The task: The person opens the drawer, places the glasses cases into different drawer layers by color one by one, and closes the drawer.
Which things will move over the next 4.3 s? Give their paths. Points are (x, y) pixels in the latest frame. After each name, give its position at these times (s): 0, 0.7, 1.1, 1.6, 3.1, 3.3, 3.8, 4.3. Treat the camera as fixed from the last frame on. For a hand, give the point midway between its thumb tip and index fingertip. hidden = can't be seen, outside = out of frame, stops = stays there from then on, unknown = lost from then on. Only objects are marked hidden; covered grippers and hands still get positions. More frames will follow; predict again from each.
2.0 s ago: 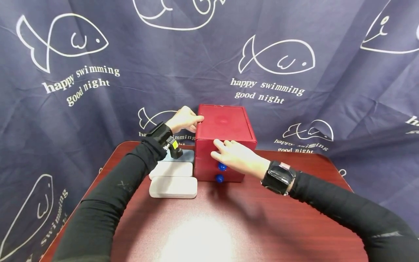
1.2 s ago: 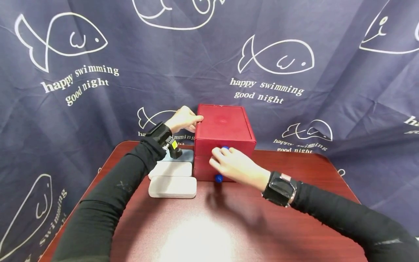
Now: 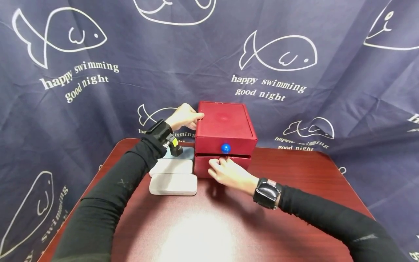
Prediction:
red drawer with blue knob: (222, 164) (225, 174) (226, 180) (226, 185) stops
left hand: (199, 118) (200, 118) (199, 118) (199, 118) (199, 118) (198, 116) (189, 113) (181, 152)
right hand: (213, 169) (216, 193) (217, 207) (221, 219) (218, 221) (218, 200) (240, 121) (245, 122)

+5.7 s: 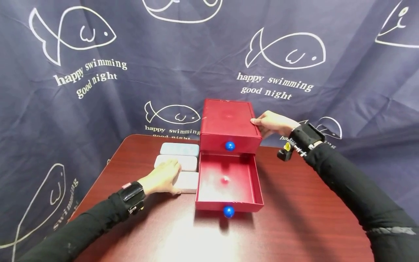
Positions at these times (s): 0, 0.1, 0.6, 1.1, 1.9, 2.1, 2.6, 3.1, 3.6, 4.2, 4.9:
white glasses case: (177, 182) (176, 182) (177, 182) (177, 183) (173, 182) (173, 176) (171, 151) (199, 159) (211, 165) (219, 168) (225, 170)
left hand: (176, 184) (175, 186) (176, 189) (173, 189) (167, 188) (165, 181) (161, 159) (190, 165) (206, 167) (215, 173) (220, 176)

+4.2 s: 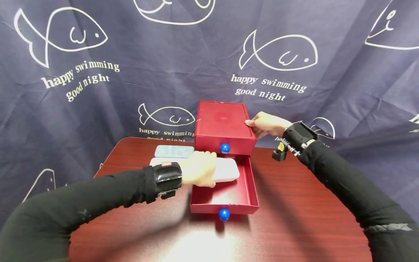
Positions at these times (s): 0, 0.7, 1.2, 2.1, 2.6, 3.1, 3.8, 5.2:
left hand: (210, 175) (215, 178) (214, 174) (214, 173) (213, 175) (213, 174) (209, 168) (164, 168)

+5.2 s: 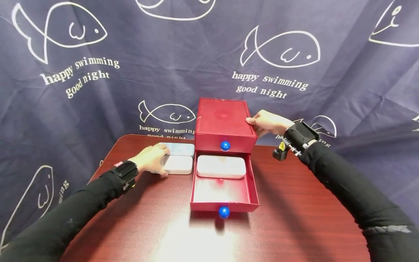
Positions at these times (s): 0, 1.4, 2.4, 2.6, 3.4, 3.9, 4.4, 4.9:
pinkish-white glasses case: (172, 164) (171, 168) (170, 165) (168, 165) (167, 158) (188, 161) (204, 176) (211, 182)
left hand: (165, 165) (160, 175) (157, 170) (156, 169) (155, 163) (177, 166) (195, 177) (203, 184)

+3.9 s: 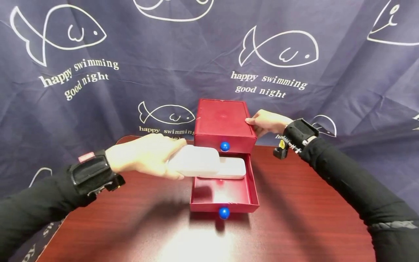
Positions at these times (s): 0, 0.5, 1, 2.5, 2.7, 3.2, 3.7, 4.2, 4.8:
pinkish-white glasses case: (187, 162) (202, 177) (208, 184) (219, 189) (222, 189) (224, 188) (223, 190) (222, 190) (220, 186)
left hand: (176, 167) (194, 177) (203, 185) (214, 192) (218, 191) (219, 192) (226, 189) (217, 196) (227, 185)

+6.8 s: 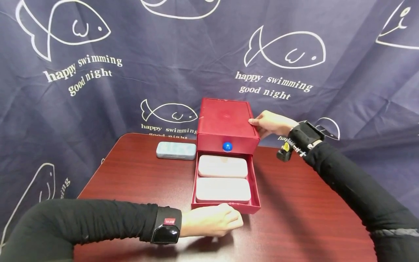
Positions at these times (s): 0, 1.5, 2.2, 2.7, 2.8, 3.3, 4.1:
red drawer with blue knob: (225, 186) (226, 179) (225, 173) (225, 168) (226, 167) (225, 165) (225, 161)
left hand: (228, 222) (232, 203) (229, 187) (228, 179) (228, 177) (227, 172) (230, 165)

